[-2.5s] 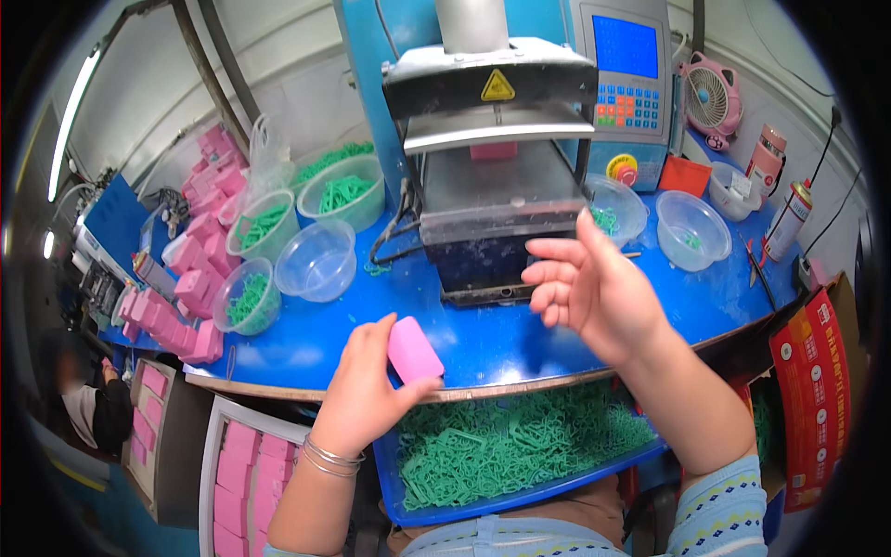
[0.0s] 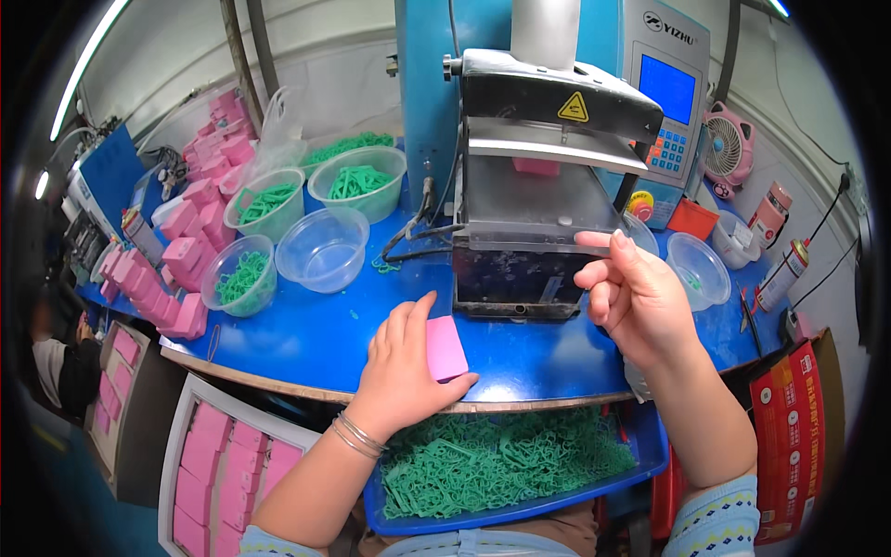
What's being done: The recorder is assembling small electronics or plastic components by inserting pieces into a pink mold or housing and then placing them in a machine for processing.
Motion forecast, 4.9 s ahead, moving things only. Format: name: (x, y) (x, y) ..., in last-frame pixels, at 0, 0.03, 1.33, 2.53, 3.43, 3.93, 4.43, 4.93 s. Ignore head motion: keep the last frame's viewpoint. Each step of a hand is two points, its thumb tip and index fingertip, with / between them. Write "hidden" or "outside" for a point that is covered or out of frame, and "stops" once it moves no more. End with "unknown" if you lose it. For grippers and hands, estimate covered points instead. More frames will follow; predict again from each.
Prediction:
pink mold block: (443, 348) (443, 350) (233, 549) hidden hidden hidden hidden hidden
pink mold with yellow inside: hidden hidden hidden (493, 457) (462, 496) (456, 490) (454, 486) (476, 466)
small green plastic piece: hidden hidden hidden (481, 464) (463, 466) (458, 471) (453, 469) hidden
left hand: (468, 377)/(428, 300) (467, 378)/(429, 301) outside/(258, 543) (476, 481)/(468, 437) (429, 433)/(481, 440) (416, 425)/(478, 439) (415, 423)/(470, 423) (509, 495)/(495, 430)
right hand: (623, 235)/(584, 240) (622, 236)/(582, 246) (620, 234)/(607, 261) (523, 436)/(525, 425) (466, 494)/(466, 435) (474, 497)/(467, 445) (490, 469)/(488, 456) (471, 504)/(482, 485)

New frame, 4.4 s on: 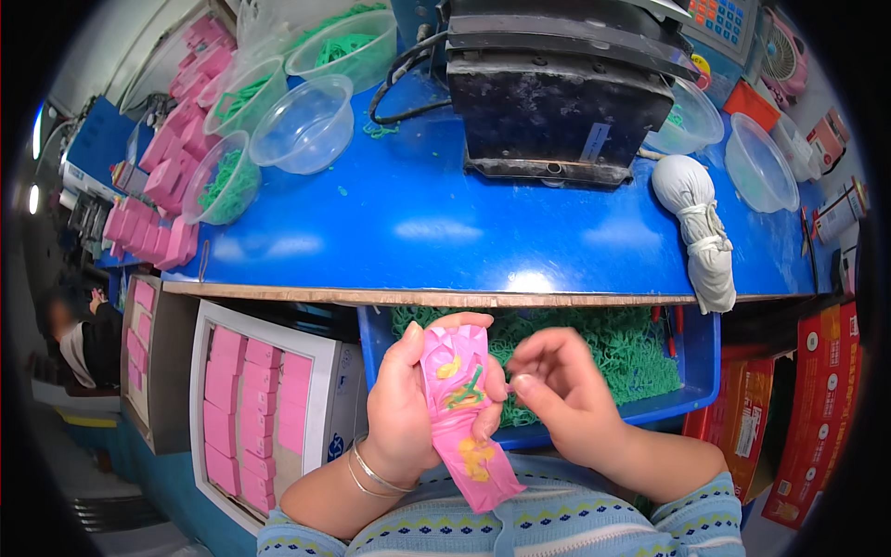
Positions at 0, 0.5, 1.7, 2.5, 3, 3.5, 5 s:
pink mold with yellow inside: (465, 415) (494, 389) (440, 265) (442, 257) stops
small green plastic piece: (465, 390) hidden (582, 346) (539, 371) (545, 378) (528, 378) (540, 387)
left hand: (415, 326)/(489, 325) (536, 426)/(523, 334) (479, 309)/(414, 214) (524, 390)/(530, 367) (517, 399)/(532, 374) (529, 392)/(531, 358) (515, 394)/(510, 367)
right hand: (513, 390)/(513, 371) (486, 441)/(500, 419) (595, 361)/(602, 337) (557, 375)/(561, 341) (556, 370)/(574, 377) (541, 393)/(556, 368) (557, 394)/(573, 376)

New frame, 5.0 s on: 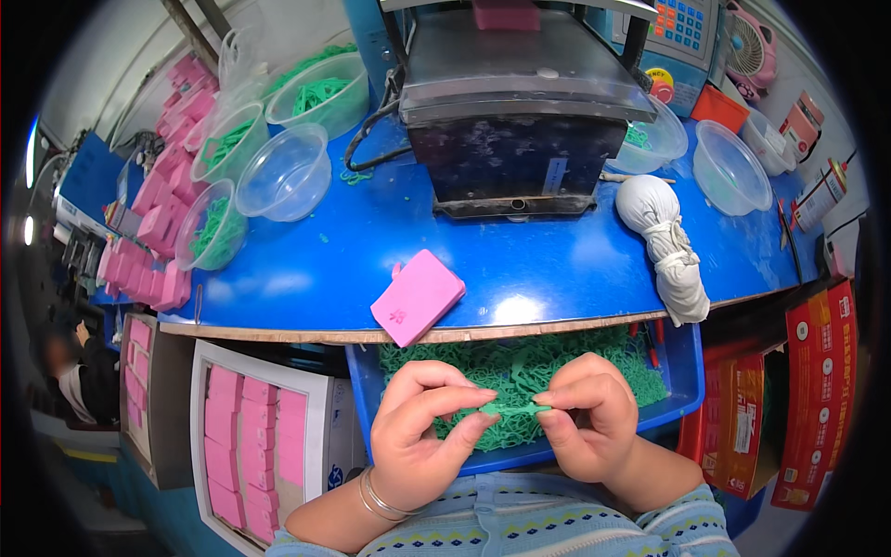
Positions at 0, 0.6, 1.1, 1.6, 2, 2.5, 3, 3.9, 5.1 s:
pink mold with yellow inside: (418, 297) (415, 295) (456, 355) (452, 398) (464, 421) (506, 413) (500, 435) (500, 429) (510, 430)
small green plastic piece: (515, 409) (726, 287) hidden hidden hidden hidden hidden hidden hidden
left hand: (494, 417)/(487, 393) (437, 336)/(384, 273) (463, 400)/(446, 306) (393, 342)/(480, 333) (409, 375)/(498, 337) (509, 414)/(493, 374) (501, 437)/(500, 405) (505, 428)/(498, 395) (490, 405)/(485, 389)
right hand: (532, 415)/(544, 397) (717, 286)/(743, 273) (495, 477)/(489, 366) (483, 402)/(486, 381) (489, 399)/(482, 381) (520, 379)/(509, 375) (527, 369)/(510, 385) (505, 394)/(523, 380) (501, 434)/(496, 419)

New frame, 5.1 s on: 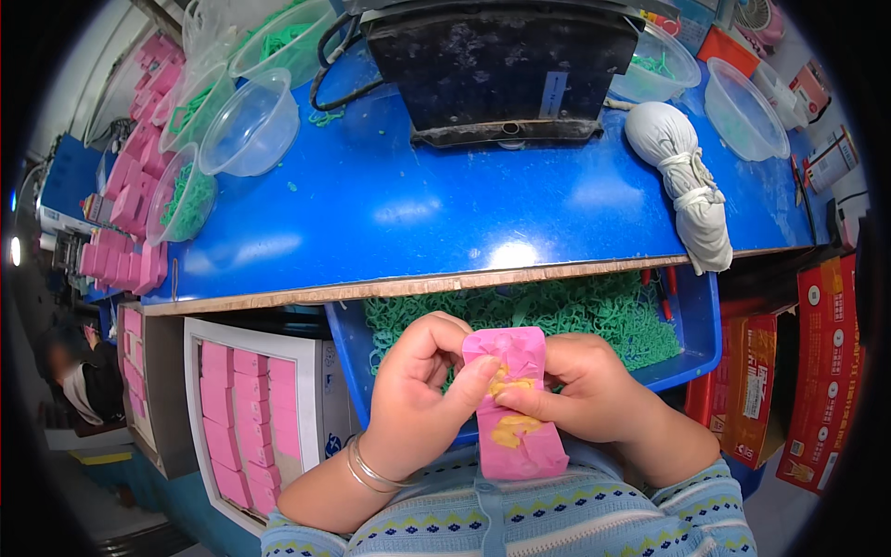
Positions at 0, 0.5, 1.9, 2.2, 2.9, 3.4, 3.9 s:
left hand: (489, 369)/(482, 350) (489, 365)/(489, 345) (491, 383)/(478, 357) (471, 370)/(475, 359) (501, 395)/(497, 362) (504, 403)/(507, 353) (503, 402)/(507, 352)
right hand: (503, 403)/(497, 384) (499, 403)/(501, 381) (515, 380)/(501, 341) (501, 396)/(506, 370) (510, 388)/(514, 362) (519, 362)/(521, 349) (515, 365)/(525, 354)

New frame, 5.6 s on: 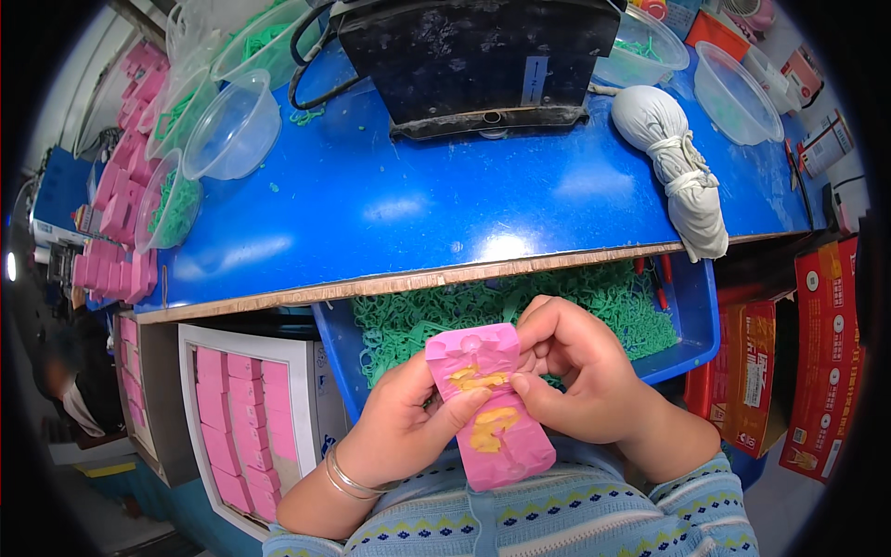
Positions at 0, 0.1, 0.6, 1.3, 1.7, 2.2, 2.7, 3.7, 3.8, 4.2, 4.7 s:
pink mold block: hidden hidden hidden hidden outside outside outside (333, 216) (423, 294) (474, 382) (466, 286)
pink mold with yellow inside: (487, 404) (488, 404) (483, 401) (484, 381) (472, 377) (332, 316) (336, 246) (320, 202) stops
clear plastic plate: hidden hidden hidden outside outside outside outside (454, 345) (486, 329) (491, 361) (486, 383)
left hand: (482, 399)/(486, 352) (482, 398)/(485, 354) (472, 392)/(479, 332) (477, 392)/(470, 359) (466, 384)/(454, 340) (283, 261)/(370, 248) (363, 316)/(326, 197) (376, 279)/(305, 191) (434, 354)/(412, 306) (491, 423)/(482, 411) (316, 279)/(271, 219)
right hand: (511, 384)/(506, 353) (512, 384)/(508, 353) (508, 387)/(495, 348) (493, 398)/(497, 355) (475, 389)/(488, 388) (557, 195)/(539, 249) outside/(533, 11) (534, 429)/(473, 387) (536, 420)/(479, 372) (520, 425)/(499, 422) (580, 466)/(505, 398)

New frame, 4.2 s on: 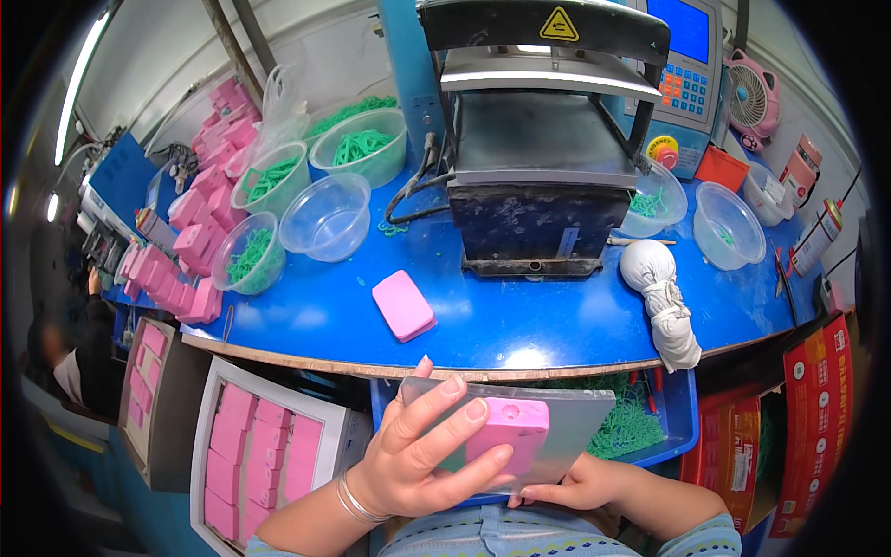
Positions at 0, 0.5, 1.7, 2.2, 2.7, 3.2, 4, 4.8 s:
pink mold block: (507, 436) (506, 380) hidden hidden hidden hidden hidden hidden
pink mold with yellow inside: (404, 305) (404, 305) (404, 310) (403, 311) (402, 312) (256, 467) hidden hidden
pink mold block: hidden hidden hidden hidden hidden (260, 439) (270, 432) (453, 430)
clear plastic plate: (512, 434) (510, 444) (549, 163) (550, 168) (532, 166) (536, 155) stops
left hand: (508, 476)/(508, 458) (406, 360)/(373, 309) (429, 335)/(372, 260) (428, 331)/(368, 256) (428, 328)/(367, 258) (283, 471)/(241, 454) (278, 444)/(255, 423) (491, 497)/(457, 454)
right hand: (524, 493)/(507, 490) (570, 510)/(519, 463) (629, 173)/(591, 206) (622, 175)/(587, 212) (615, 164)/(583, 199) (536, 331)/(551, 334) (544, 322)/(557, 321) (462, 444)/(465, 410)

